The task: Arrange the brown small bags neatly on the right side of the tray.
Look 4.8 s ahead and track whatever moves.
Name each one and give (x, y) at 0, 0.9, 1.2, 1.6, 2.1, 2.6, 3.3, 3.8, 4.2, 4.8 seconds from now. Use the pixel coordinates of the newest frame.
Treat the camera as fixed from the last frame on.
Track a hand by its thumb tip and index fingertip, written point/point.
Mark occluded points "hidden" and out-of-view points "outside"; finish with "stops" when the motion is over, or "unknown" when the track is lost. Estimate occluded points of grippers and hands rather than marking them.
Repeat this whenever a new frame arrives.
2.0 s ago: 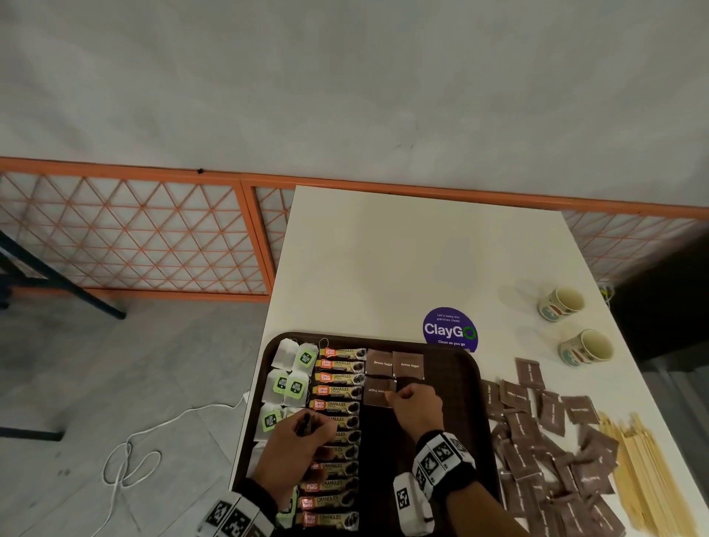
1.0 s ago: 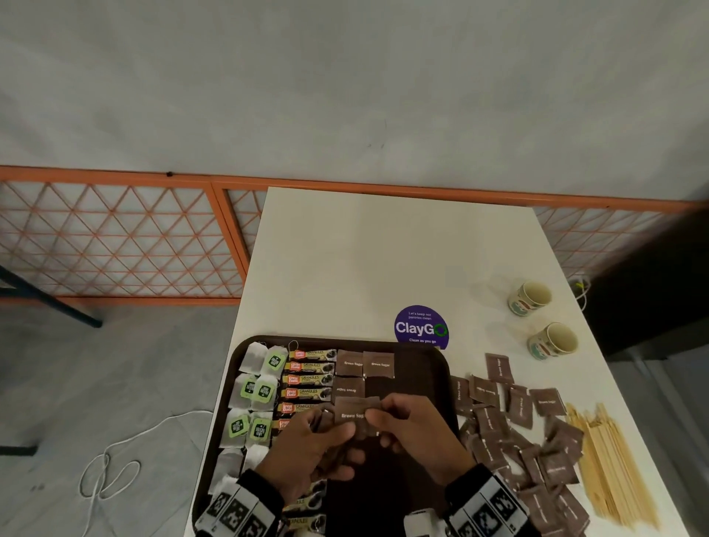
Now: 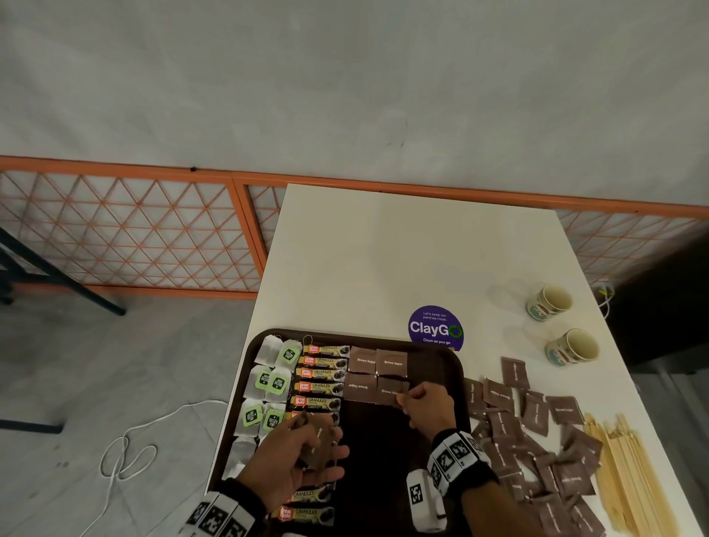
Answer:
brown sugar packet: hidden (355, 429) (351, 434) (362, 416) stops
brown sugar packet: hidden hidden hidden hidden hidden (353, 431) (388, 426) stops
brown sugar packet: hidden hidden hidden hidden hidden hidden hidden (316, 445) (337, 422) (357, 450)
small stack of brown sugar packets: (316, 443) (323, 438) (321, 446) (285, 436) (288, 443) (341, 452) (337, 446) hidden hidden hidden
left hand: (317, 441)/(334, 424) (348, 440)/(348, 435) (347, 449)/(347, 449) (306, 430)/(306, 436) (304, 435)/(309, 437) (352, 443)/(359, 435) (352, 442)/(362, 452) (314, 421)/(339, 429) (327, 410)/(350, 420) (292, 449)/(288, 472)
right hand: (399, 396)/(405, 400) (357, 452)/(358, 455) (359, 442)/(357, 444) (370, 418)/(385, 419) (354, 414)/(376, 416) (361, 441)/(365, 442) (402, 426)/(401, 431) (403, 416)/(410, 425) (333, 435)/(332, 437) (364, 452)/(375, 465)

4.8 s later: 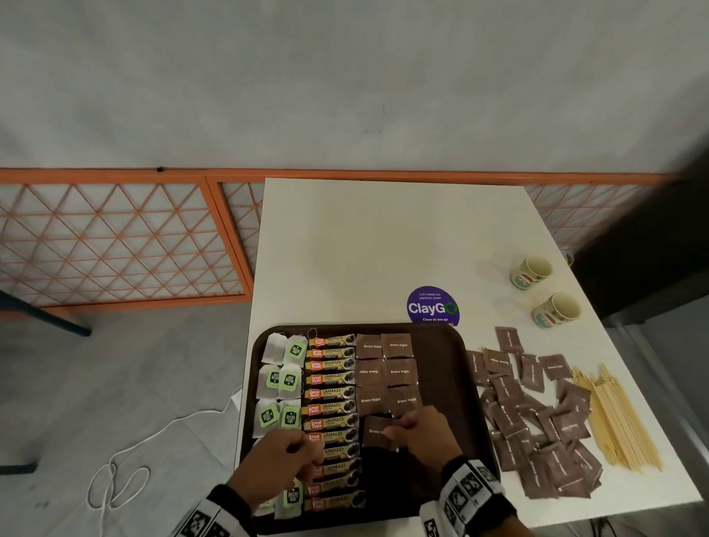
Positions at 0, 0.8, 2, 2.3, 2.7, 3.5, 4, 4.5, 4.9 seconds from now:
brown sugar packet: hidden hidden hidden hidden hidden (438, 427) (388, 473) (397, 459) (409, 433)
handful of brown sugar packets: hidden hidden (550, 447) (557, 448) (596, 426) (413, 461) (357, 510) (357, 501) (318, 479)
left hand: (320, 440)/(320, 463) (403, 423)/(397, 438) (553, 471)/(544, 450) (548, 471)/(550, 453) (582, 395)/(562, 402) (427, 390)/(449, 412) (394, 482)/(399, 477) (388, 473)/(389, 475) (331, 437)/(338, 452)
right hand: (385, 432)/(398, 443) (478, 430)/(491, 437) (547, 459)/(552, 433) (549, 459)/(541, 442) (594, 441)/(585, 426) (441, 409)/(438, 414) (396, 487)/(399, 490) (411, 453)/(410, 458) (420, 427)/(424, 430)

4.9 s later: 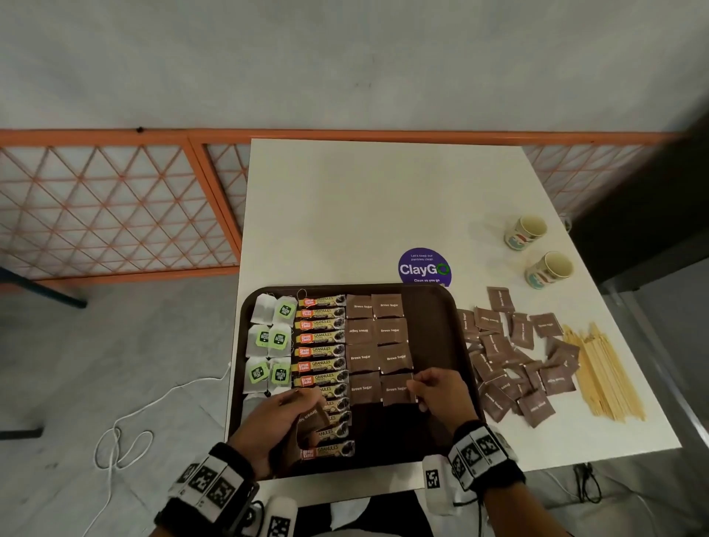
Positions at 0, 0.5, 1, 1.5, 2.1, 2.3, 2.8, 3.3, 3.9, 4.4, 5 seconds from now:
brown sugar packet: hidden (338, 404) (371, 390) (384, 428) (367, 425) stops
brown sugar packet: hidden hidden hidden hidden hidden hidden (371, 471) (372, 481) (401, 420) (401, 424) (400, 427)
handful of brown sugar packets: (307, 428) (329, 401) (332, 399) (300, 431) (306, 429) (326, 430) (343, 435) (348, 453) (307, 435) (319, 409) hidden
left hand: (319, 390)/(326, 405) (334, 367)/(339, 374) (358, 391)/(356, 397) (319, 414)/(323, 417) (303, 418)/(325, 411) (330, 425)/(341, 413) (377, 454)/(371, 448) (377, 466)/(367, 470) (316, 433)/(327, 432) (322, 418)/(337, 392) (328, 377)/(336, 381)
right hand: (409, 382)/(413, 385) (321, 423)/(340, 428) (373, 402)/(370, 410) (393, 429)/(396, 438) (379, 414)/(398, 432) (366, 415)/(368, 427) (383, 453)/(382, 456) (376, 491)/(374, 489) (401, 423)/(418, 426) (410, 405)/(428, 415) (353, 373)/(355, 387)

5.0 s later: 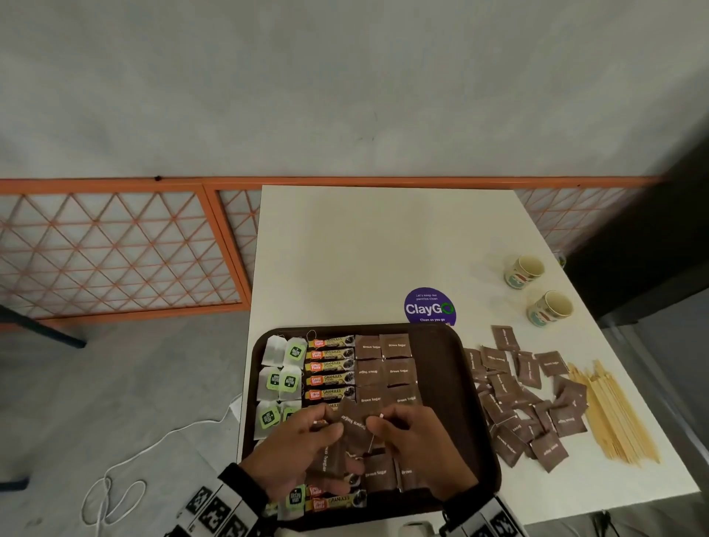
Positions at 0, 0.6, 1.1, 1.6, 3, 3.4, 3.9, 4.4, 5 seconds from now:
brown sugar packet: (357, 425) (349, 426) (376, 350) (368, 348) stops
brown sugar packet: (327, 457) (314, 435) (304, 418) (295, 415) (396, 345) stops
bunch of brown sugar packets: hidden hidden hidden hidden hidden hidden (513, 368) (524, 368) (520, 338)
left hand: (344, 423)/(352, 427) (353, 433)/(354, 437) (301, 411)/(314, 408) (274, 430)/(290, 406) (393, 403)/(388, 416) (500, 371)/(494, 366) (512, 382)/(528, 379) (520, 382)/(528, 373) (535, 341)/(521, 333)
right hand: (368, 418)/(370, 432) (359, 438)/(348, 425) (382, 351)/(385, 352) (371, 344)/(382, 345) (428, 355)/(437, 361) (539, 457)/(557, 422) (549, 460)/(543, 428) (560, 428)/(538, 393) (552, 418)/(542, 401)

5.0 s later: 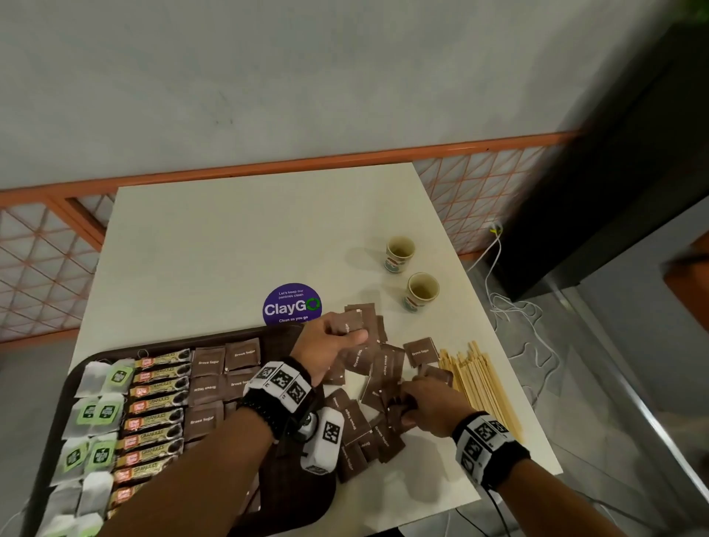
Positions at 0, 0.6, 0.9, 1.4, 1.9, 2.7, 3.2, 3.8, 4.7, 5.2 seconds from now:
brown sugar packet: hidden hidden hidden hidden hidden (202, 409) (225, 397) (192, 393) stops
bunch of brown sugar packets: (354, 334) (344, 347) (356, 359) (360, 360) (291, 371) (148, 416) (89, 471) (75, 464) (100, 453) (107, 435)
left hand: (366, 337)/(359, 328) (351, 344)/(356, 333) (354, 341)/(361, 334) (355, 357)/(362, 341) (291, 355)/(312, 344) (171, 411)/(182, 394) (104, 465)/(117, 449) (80, 463)/(103, 430) (113, 446)/(126, 432) (118, 419)/(138, 411)
right hand: (406, 415)/(401, 396) (389, 360)/(390, 368) (367, 370)/(370, 380) (376, 359)/(375, 370) (300, 377)/(305, 358) (193, 397)/(195, 401) (222, 401)/(226, 407) (185, 381)/(199, 390) (252, 385)/(253, 390) (167, 393)/(178, 399)

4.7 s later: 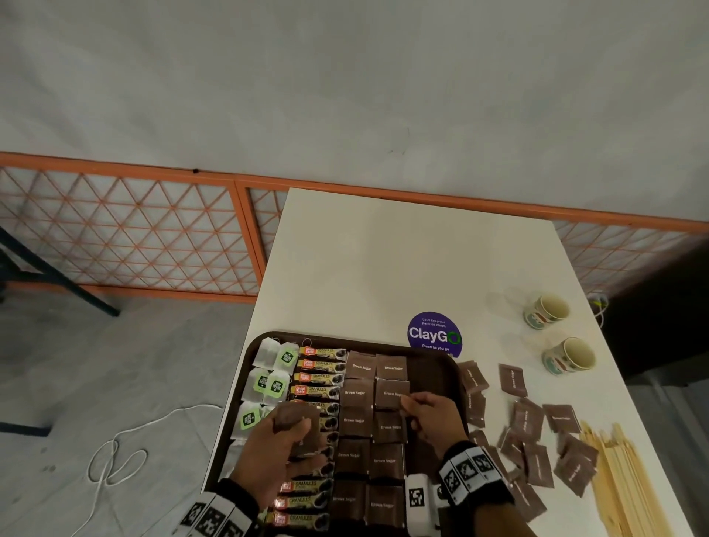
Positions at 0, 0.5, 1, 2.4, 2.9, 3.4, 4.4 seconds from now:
brown sugar packet: hidden (332, 414) (351, 442) hidden (355, 421) stops
brown sugar packet: hidden hidden hidden (348, 446) (389, 423) stops
brown sugar packet: hidden hidden hidden hidden hidden (323, 431) (355, 469)
bunch of brown sugar packets: (297, 426) (313, 413) (313, 430) (325, 423) (318, 430) hidden hidden
left hand: (309, 424)/(316, 414) (325, 402)/(337, 399) (334, 437)/(337, 423) (343, 436)/(350, 425) (330, 432)/(336, 429) (321, 435)/(344, 428) (316, 474)/(318, 503)
right hand: (403, 401)/(402, 407) (367, 391)/(370, 399) (362, 432)/(361, 442) (354, 427)/(355, 433) (406, 425)/(402, 427) (401, 417)/(406, 422) (371, 471)/(370, 480)

